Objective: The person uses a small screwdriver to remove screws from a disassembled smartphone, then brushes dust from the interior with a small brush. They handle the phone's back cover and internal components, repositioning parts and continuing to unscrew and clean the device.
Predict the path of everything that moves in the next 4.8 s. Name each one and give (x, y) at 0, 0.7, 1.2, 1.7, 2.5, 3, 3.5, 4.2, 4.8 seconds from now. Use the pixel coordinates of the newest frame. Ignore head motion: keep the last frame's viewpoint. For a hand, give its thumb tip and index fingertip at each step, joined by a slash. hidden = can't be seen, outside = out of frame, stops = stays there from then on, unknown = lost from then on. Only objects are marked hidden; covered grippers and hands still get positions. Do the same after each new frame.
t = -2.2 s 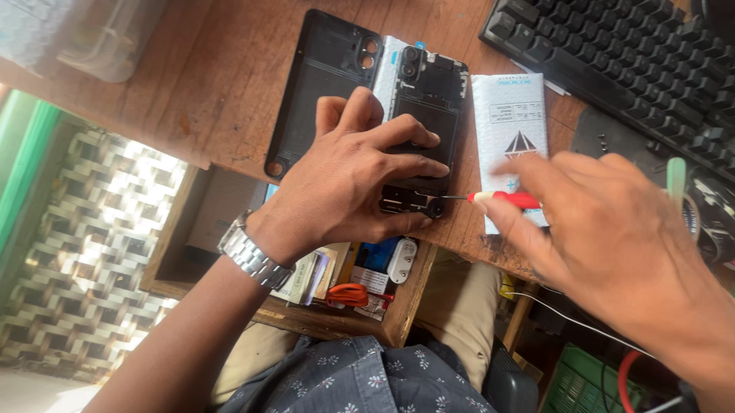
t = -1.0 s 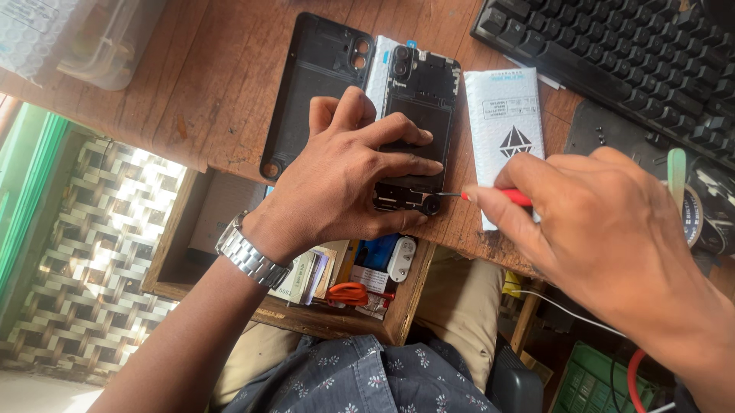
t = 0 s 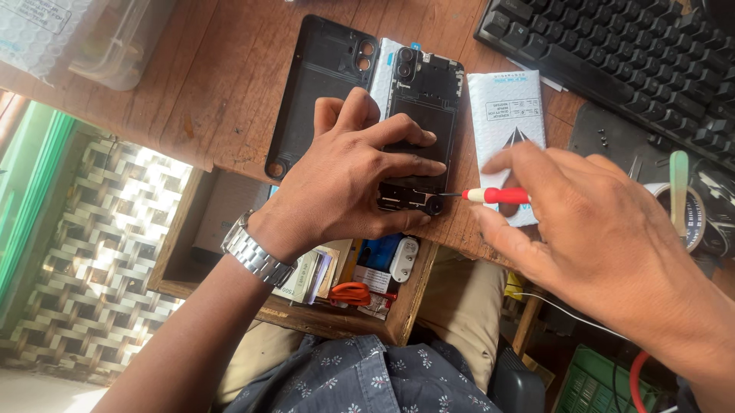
small red and white screwdriver: (496, 196) (690, 131) (606, 142) (619, 143) (435, 180) (433, 186) (437, 179) (490, 92) (446, 179)
opened black smartphone: (423, 119) (420, 118) (425, 119) (425, 131) (417, 131) (419, 130) (419, 129) (414, 133) (415, 125)
left hand: (418, 231)/(435, 171) (419, 225)/(436, 167) (421, 228)/(452, 144) (383, 226)/(380, 202) (386, 221)/(389, 201) stops
right hand: (472, 210)/(500, 175) (664, 140)/(692, 122) (577, 142)/(583, 137) (585, 144)/(594, 140) (418, 187)/(412, 184) (415, 190)/(406, 183) (414, 186)/(412, 177) (455, 99)/(458, 95) (417, 190)/(409, 179)

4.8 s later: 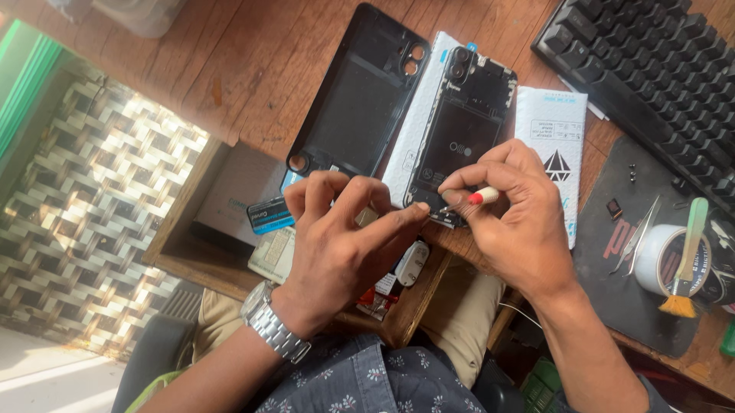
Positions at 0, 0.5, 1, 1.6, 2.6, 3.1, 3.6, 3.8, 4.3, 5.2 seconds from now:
small red and white screwdriver: (485, 196) (485, 195) (481, 197) (479, 196) (482, 198) (486, 191) (479, 185) (487, 190) (491, 195) (510, 215)
left hand: (413, 232)/(427, 213) (415, 238)/(424, 219) (416, 238)/(424, 219) (411, 238)/(411, 227) (406, 241)/(411, 227) (408, 243)/(414, 227) (409, 240)/(410, 227) (410, 237)/(399, 234) (411, 233)/(401, 230) (416, 242)/(437, 213)
right hand: (451, 202)/(446, 190) (448, 199)/(443, 189) (446, 204)/(440, 192) (448, 199)/(445, 190) (444, 201)/(442, 193) (443, 201)/(445, 185) (444, 201)/(447, 185) (447, 202)/(451, 183) (453, 205)/(456, 188) (519, 232)/(532, 215)

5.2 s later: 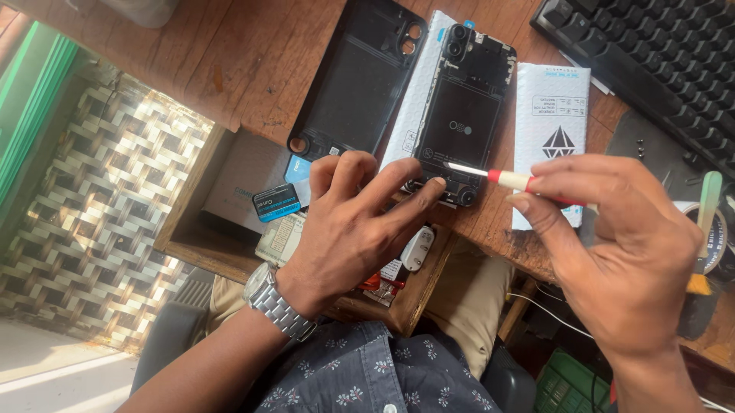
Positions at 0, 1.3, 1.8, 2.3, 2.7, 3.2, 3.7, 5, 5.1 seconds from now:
small red and white screwdriver: (514, 181) (493, 186) (509, 174) (501, 164) (490, 161) (476, 172) (481, 180) (496, 179) (488, 148)
left hand: (421, 217)/(441, 186) (422, 217)/(441, 185) (428, 207)/(434, 180) (410, 195)/(479, 96) (486, 72)/(538, 39) (484, 76)/(520, 43) (487, 74)/(529, 33) stops
right hand: (524, 199)/(538, 179) (509, 199)/(508, 185) (482, 190)/(508, 172) (488, 177)/(514, 156) (479, 182)/(498, 160) (475, 190)/(485, 167) (476, 196)/(485, 180) (482, 192)/(513, 188) (465, 156)/(497, 119)

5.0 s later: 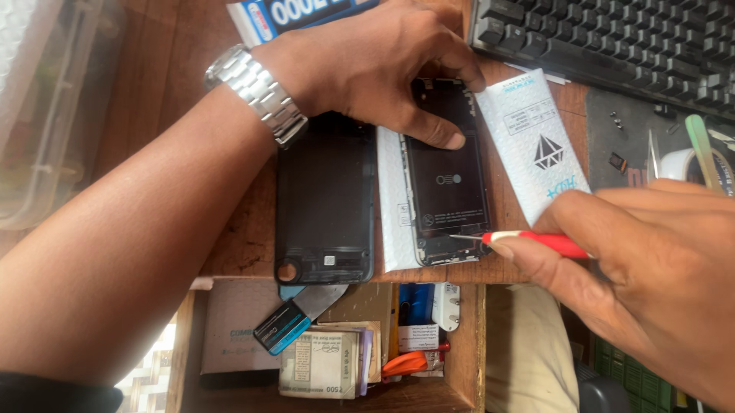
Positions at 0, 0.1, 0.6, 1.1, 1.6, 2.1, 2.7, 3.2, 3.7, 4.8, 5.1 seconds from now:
small red and white screwdriver: (524, 241) (518, 241) (513, 242) (494, 227) (504, 228) (484, 227) (487, 215) (494, 213) (504, 208) (527, 175) (488, 194)
opened black smartphone: (447, 172) (447, 172) (446, 170) (438, 167) (444, 164) (441, 157) (439, 156) (441, 157) (441, 156) (426, 181) (429, 167)
left hand: (451, 146)/(472, 84) (451, 144)/(476, 83) (452, 146)/(477, 80) (442, 149)/(476, 79) (419, 209)/(516, 62) (411, 217)/(498, 66) (408, 221)/(488, 69) (408, 219)/(491, 72) (407, 219)/(491, 71) (410, 85)/(439, 62) (400, 54)/(428, 64)
right hand: (520, 266)/(543, 241) (499, 259)/(508, 203) (509, 261)/(521, 217) (501, 258)/(530, 234) (503, 249)/(535, 223) (489, 257)/(502, 220) (497, 245)/(520, 222) (498, 242)/(526, 224) (491, 237)/(540, 221) (539, 186)/(561, 163) (493, 205)/(516, 205)

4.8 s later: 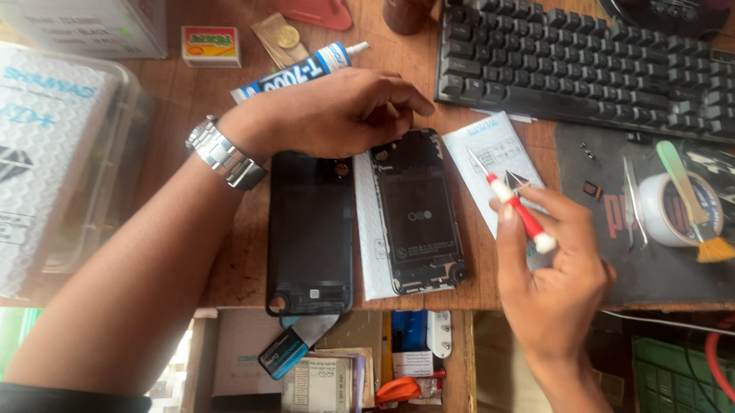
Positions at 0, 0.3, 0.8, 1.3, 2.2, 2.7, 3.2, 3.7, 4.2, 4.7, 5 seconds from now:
small red and white screwdriver: (511, 201) (484, 217) (483, 212) (467, 209) (456, 205) stops
opened black smartphone: (418, 211) (419, 199) (417, 210) (413, 217) (415, 230) (412, 237) (412, 238) (406, 242) (409, 241) (406, 225) (413, 231)
left hand: (395, 131)/(421, 110) (385, 108)/(413, 112) (392, 128)/(415, 118) (371, 115)/(419, 89) (379, 129)/(415, 55) (374, 126)/(413, 63) (374, 126)/(411, 66) (377, 129)/(415, 73) (378, 128)/(416, 78) (379, 126)/(415, 76) (385, 135)/(420, 78)
right hand: (510, 211)/(528, 190) (478, 230)/(498, 229) (478, 228)/(494, 202) (460, 220)/(470, 201) (446, 310)/(457, 270) (448, 316)/(456, 278) (448, 317)/(456, 279) (438, 324)/(444, 287) (444, 324)/(449, 284) (448, 324)/(456, 281) (425, 274)/(435, 219)

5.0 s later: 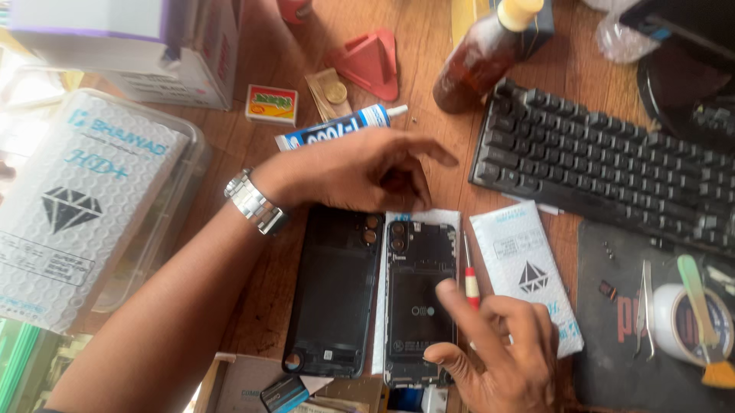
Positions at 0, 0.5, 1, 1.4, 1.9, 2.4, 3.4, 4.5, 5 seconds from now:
small brush with pale green handle: (703, 321) (703, 321) (703, 321) (703, 321) (703, 321) (703, 321) (703, 321) (703, 321) (714, 277)
left hand: (412, 208)/(454, 161) (411, 240)/(430, 208) (410, 244)/(438, 184) (407, 242)/(422, 215) (400, 235)/(413, 214) (400, 235)/(414, 213) (414, 194)/(442, 163) (429, 217)/(437, 192) (414, 238)/(424, 212)
right hand: (427, 350)/(445, 294) (435, 290)/(454, 241) (425, 296)/(443, 231) (420, 293)/(436, 232) (423, 281)/(438, 223) (421, 280)/(435, 221) (499, 341)/(516, 323) (527, 331)/(556, 308) (698, 309)/(691, 311)

